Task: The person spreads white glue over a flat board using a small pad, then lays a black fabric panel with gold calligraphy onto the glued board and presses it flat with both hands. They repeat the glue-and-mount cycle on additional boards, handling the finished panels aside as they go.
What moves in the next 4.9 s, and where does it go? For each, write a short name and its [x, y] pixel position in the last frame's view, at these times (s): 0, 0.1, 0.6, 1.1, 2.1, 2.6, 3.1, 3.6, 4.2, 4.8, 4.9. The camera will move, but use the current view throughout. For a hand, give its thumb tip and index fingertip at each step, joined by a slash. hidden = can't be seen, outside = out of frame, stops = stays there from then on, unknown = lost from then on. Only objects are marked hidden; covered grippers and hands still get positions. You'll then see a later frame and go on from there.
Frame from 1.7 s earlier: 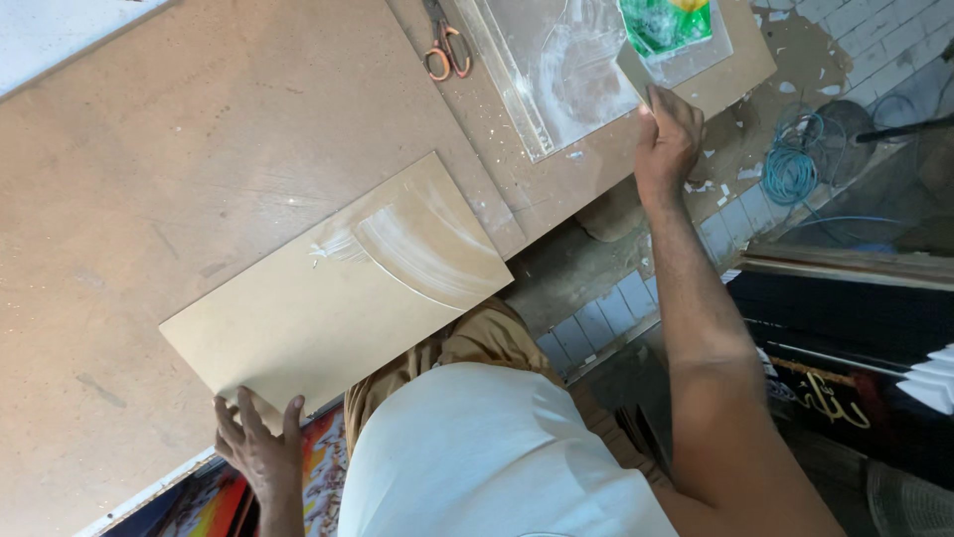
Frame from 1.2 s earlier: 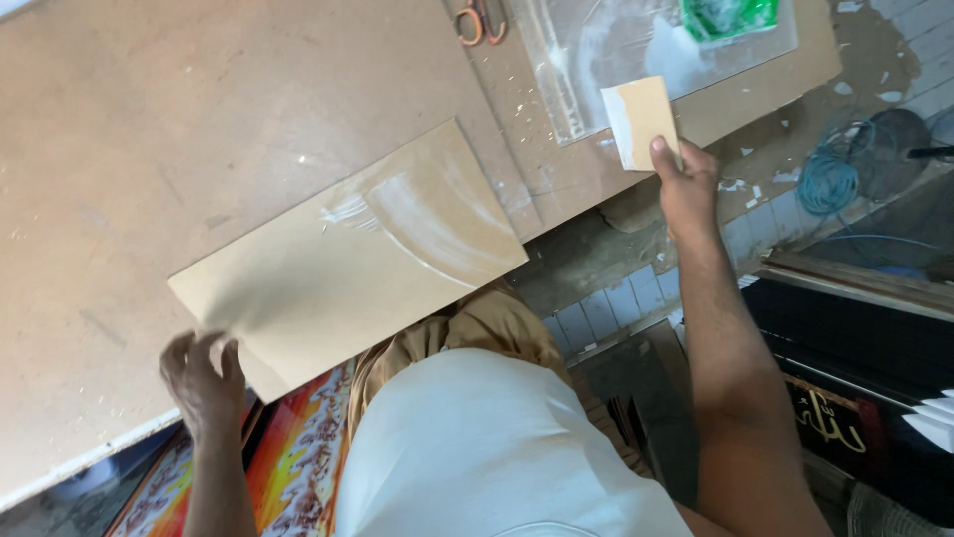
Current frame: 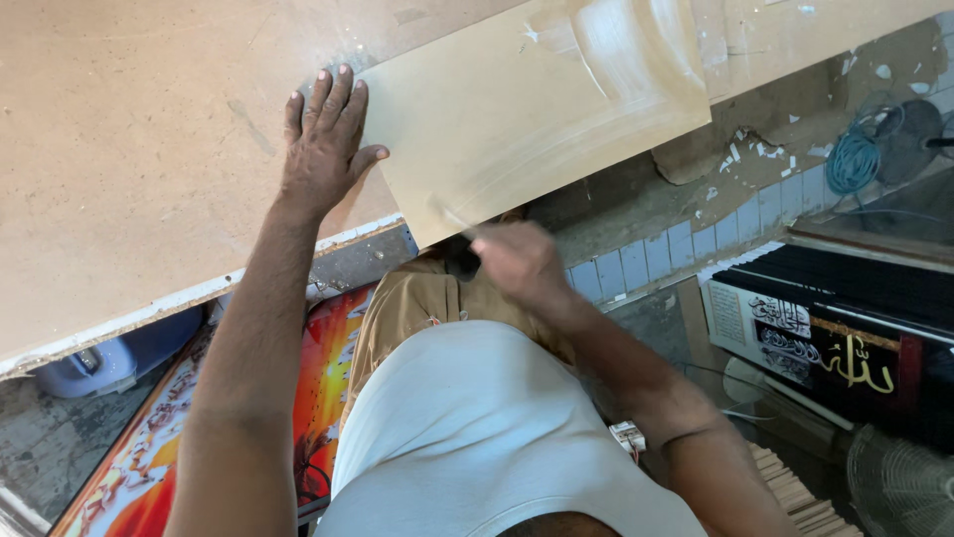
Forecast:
small square glue spreader pad: [455, 218] [560, 116] [429, 194] [495, 224] [470, 231] [423, 247] [457, 224] [684, 136] [639, 77] [522, 171] [523, 148]
tan rectangular board: [534, 112] [533, 107] [536, 97] [538, 104] [440, 91] [421, 78] [387, 20] [503, 113] [498, 91] stops
left hand: [390, 157]/[359, 85] [390, 155]/[359, 85] [391, 154]/[360, 83] [393, 150]/[360, 84] [406, 186]/[353, 125] [393, 178]/[354, 124] [373, 165]/[363, 121] [427, 155]/[355, 113] [432, 228]/[370, 160] [441, 228]/[358, 161] [441, 227]/[358, 160]
right hand: [492, 246]/[488, 242] [574, 161]/[576, 163] [458, 219]/[452, 209] [515, 236]/[502, 226] [497, 249]/[474, 236] [460, 251]/[453, 240] [495, 247]/[489, 235] [708, 153]/[687, 147] [644, 126]/[639, 114] [560, 181]/[558, 177] [558, 177]/[555, 172]

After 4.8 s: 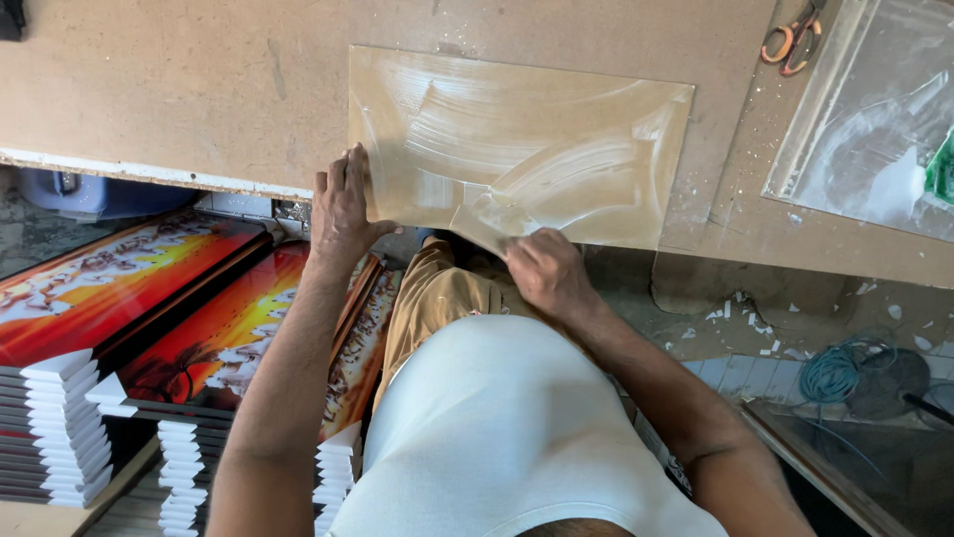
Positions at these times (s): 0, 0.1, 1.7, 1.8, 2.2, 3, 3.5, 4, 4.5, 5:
small square glue spreader pad: [481, 227] [491, 209] [757, 184] stops
tan rectangular board: [516, 146] [516, 147] [468, 123] stops
black fabric panel with gold calligraphy: [10, 18] [10, 18] [10, 18] [10, 18] outside outside outside outside outside outside
left hand: [400, 237]/[353, 145] [400, 235]/[353, 143] [242, 111]/[223, 97] [200, 83]/[185, 75] [28, 10]/outside outside outside outside outside outside
right hand: [509, 252]/[509, 248] [509, 248]/[508, 243] [750, 199]/[734, 188] [737, 225]/[724, 220] [649, 261]/[643, 253] [588, 270]/[581, 258] [584, 274]/[578, 254] [578, 257]/[571, 245] [574, 243]/[572, 230] [524, 208]/[529, 203]

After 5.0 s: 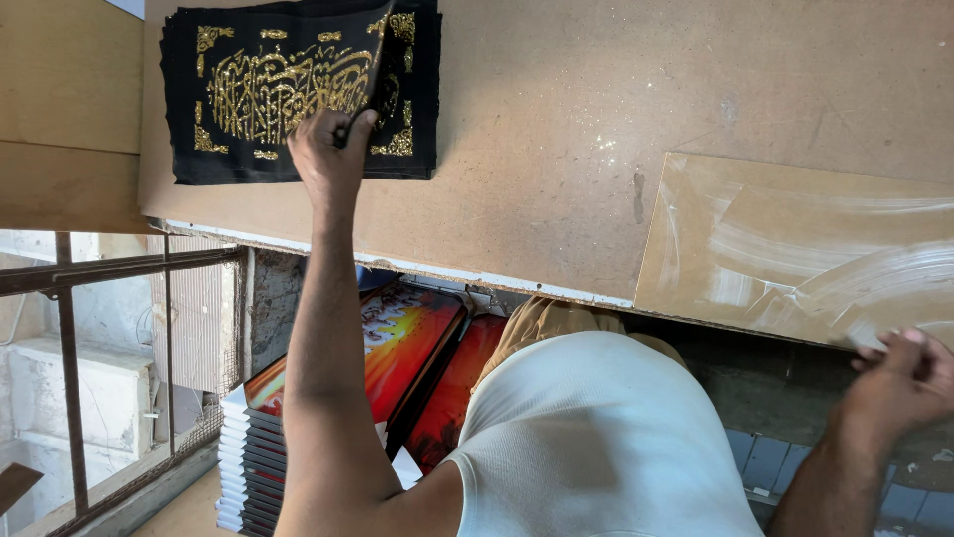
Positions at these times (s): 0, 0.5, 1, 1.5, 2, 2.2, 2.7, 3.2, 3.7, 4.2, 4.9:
black fabric panel with gold calligraphy: [291, 92] [554, 209] [787, 316] [891, 338] [941, 318] outside [933, 260] [948, 246] outside outside outside
left hand: [370, 112]/[350, 133] [640, 337]/[634, 315] [567, 244]/[553, 219] [633, 243]/[601, 221] [652, 238]/[632, 211] [651, 215]/[639, 206] [661, 170]/[656, 165] [658, 163]/[651, 154] [657, 157]/[648, 160] [652, 157]/[641, 160] [650, 160]/[642, 170]
right hand: [908, 336]/[910, 330] [635, 227]/[652, 208] [891, 339]/[897, 322] outside outside outside outside outside outside outside outside

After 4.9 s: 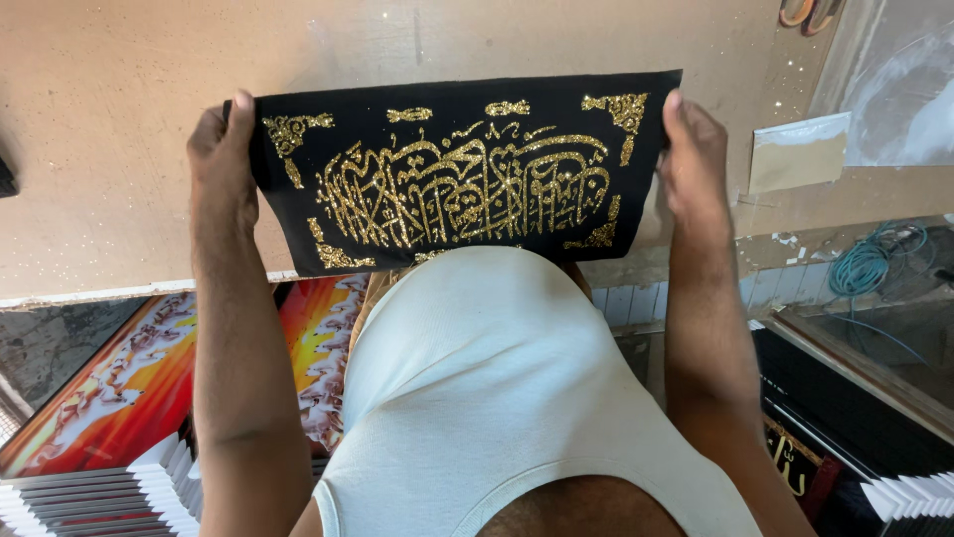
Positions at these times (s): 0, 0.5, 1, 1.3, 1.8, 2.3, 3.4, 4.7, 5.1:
black fabric panel with gold calligraphy: [464, 179] [456, 143] [461, 114] [488, 114] [468, 120] [427, 75] [437, 91] stops
left hand: [249, 107]/[255, 118] [238, 122]/[239, 126] [154, 68]/[215, 66] [171, 59]/[216, 53] [151, 71]/[228, 73] [139, 87]/[185, 50] [369, 127]/[322, 76] [324, 75]/[239, 10] [417, 75]/[370, 0]
right hand: [671, 99]/[659, 114] [683, 113]/[672, 110] [699, 82]/[671, 73] [701, 75]/[676, 60] [700, 72]/[669, 63] [703, 146]/[702, 87] [534, 101]/[584, 35] [537, 55]/outside [429, 110]/[453, 11]

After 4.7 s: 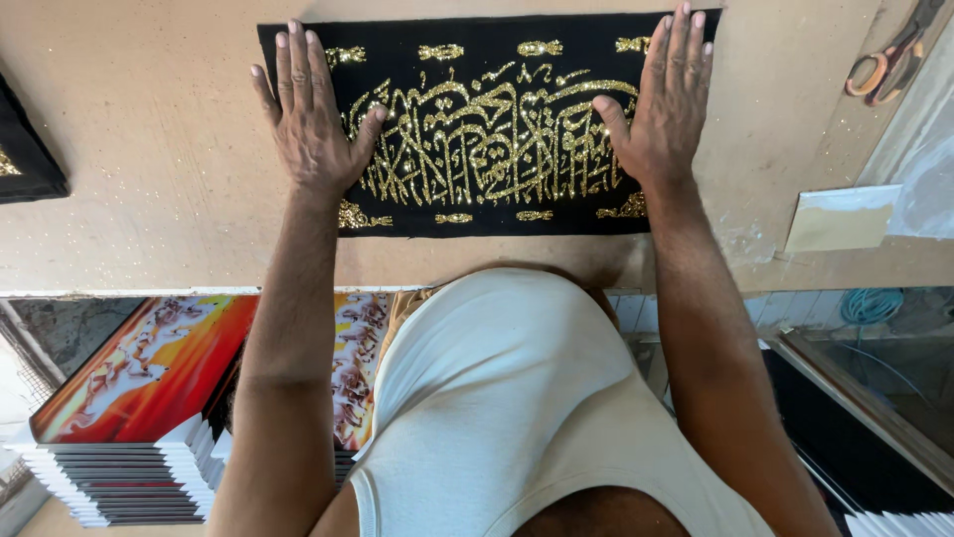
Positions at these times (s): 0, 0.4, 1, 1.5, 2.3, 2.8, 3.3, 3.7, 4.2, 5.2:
black fabric panel with gold calligraphy: [486, 131] [490, 139] [484, 154] [476, 208] [369, 392] [154, 423] outside outside outside outside
left hand: [383, 103]/[305, 33] [476, 111]/[439, 37] [479, 142]/[447, 82] [354, 180]/[282, 135] [352, 317]/[357, 302] [265, 314]/[259, 307] outside outside outside [379, 153]/[367, 149]
right hand: [597, 99]/[670, 23] [483, 145]/[516, 45] [473, 183]/[503, 97] [599, 171]/[677, 113] [478, 290]/[503, 231] [463, 219]/[487, 165] [336, 195]/[403, 98] [357, 194]/[428, 105] [369, 203]/[438, 115] [513, 198]/[558, 150]

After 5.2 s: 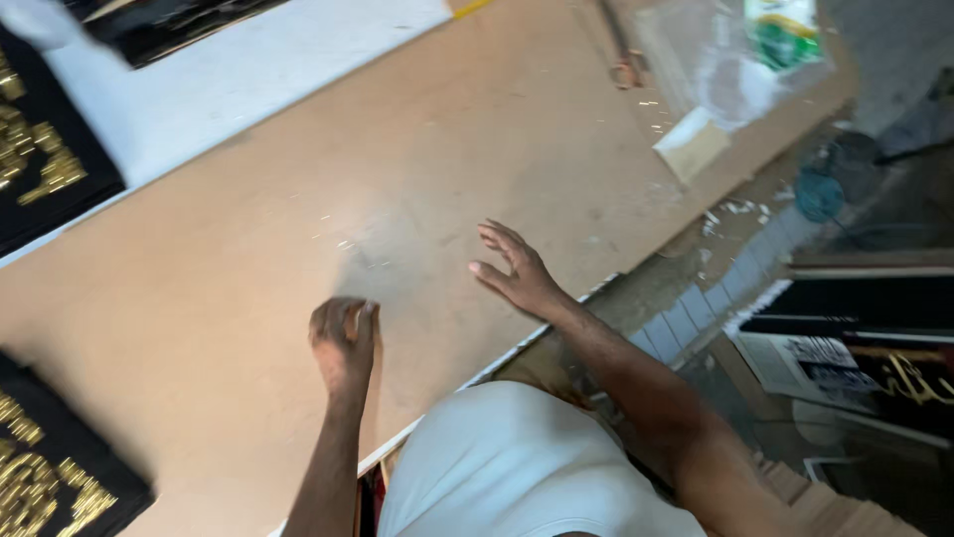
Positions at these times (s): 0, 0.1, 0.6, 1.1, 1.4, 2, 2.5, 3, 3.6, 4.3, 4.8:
small square glue spreader pad: [692, 145] [692, 145] [687, 142] [812, 92] [758, 67] [744, 124] [809, 133] [779, 161] [703, 235] [577, 286] [554, 310]
tan rectangular board: hidden hidden hidden outside outside outside outside [592, 3] [502, 244] [553, 240] [561, 252]
left hand: [371, 306]/[362, 308] [412, 325]/[398, 320] [448, 321]/[418, 310] [484, 251]/[458, 243] [564, 187]/[548, 173] outside outside [636, 87]/[659, 40] [499, 234]/[483, 212] [468, 311]/[422, 260] [475, 308]/[421, 257]
right hand: [474, 271]/[481, 228] [555, 223]/[578, 186] [672, 175]/[729, 133] [819, 103]/[819, 102] [775, 86]/[778, 67] [766, 122]/[752, 123] [837, 132]/[814, 130] [803, 168]/[780, 161] [711, 260]/[706, 241] [602, 307]/[592, 294] [574, 338]/[567, 325]

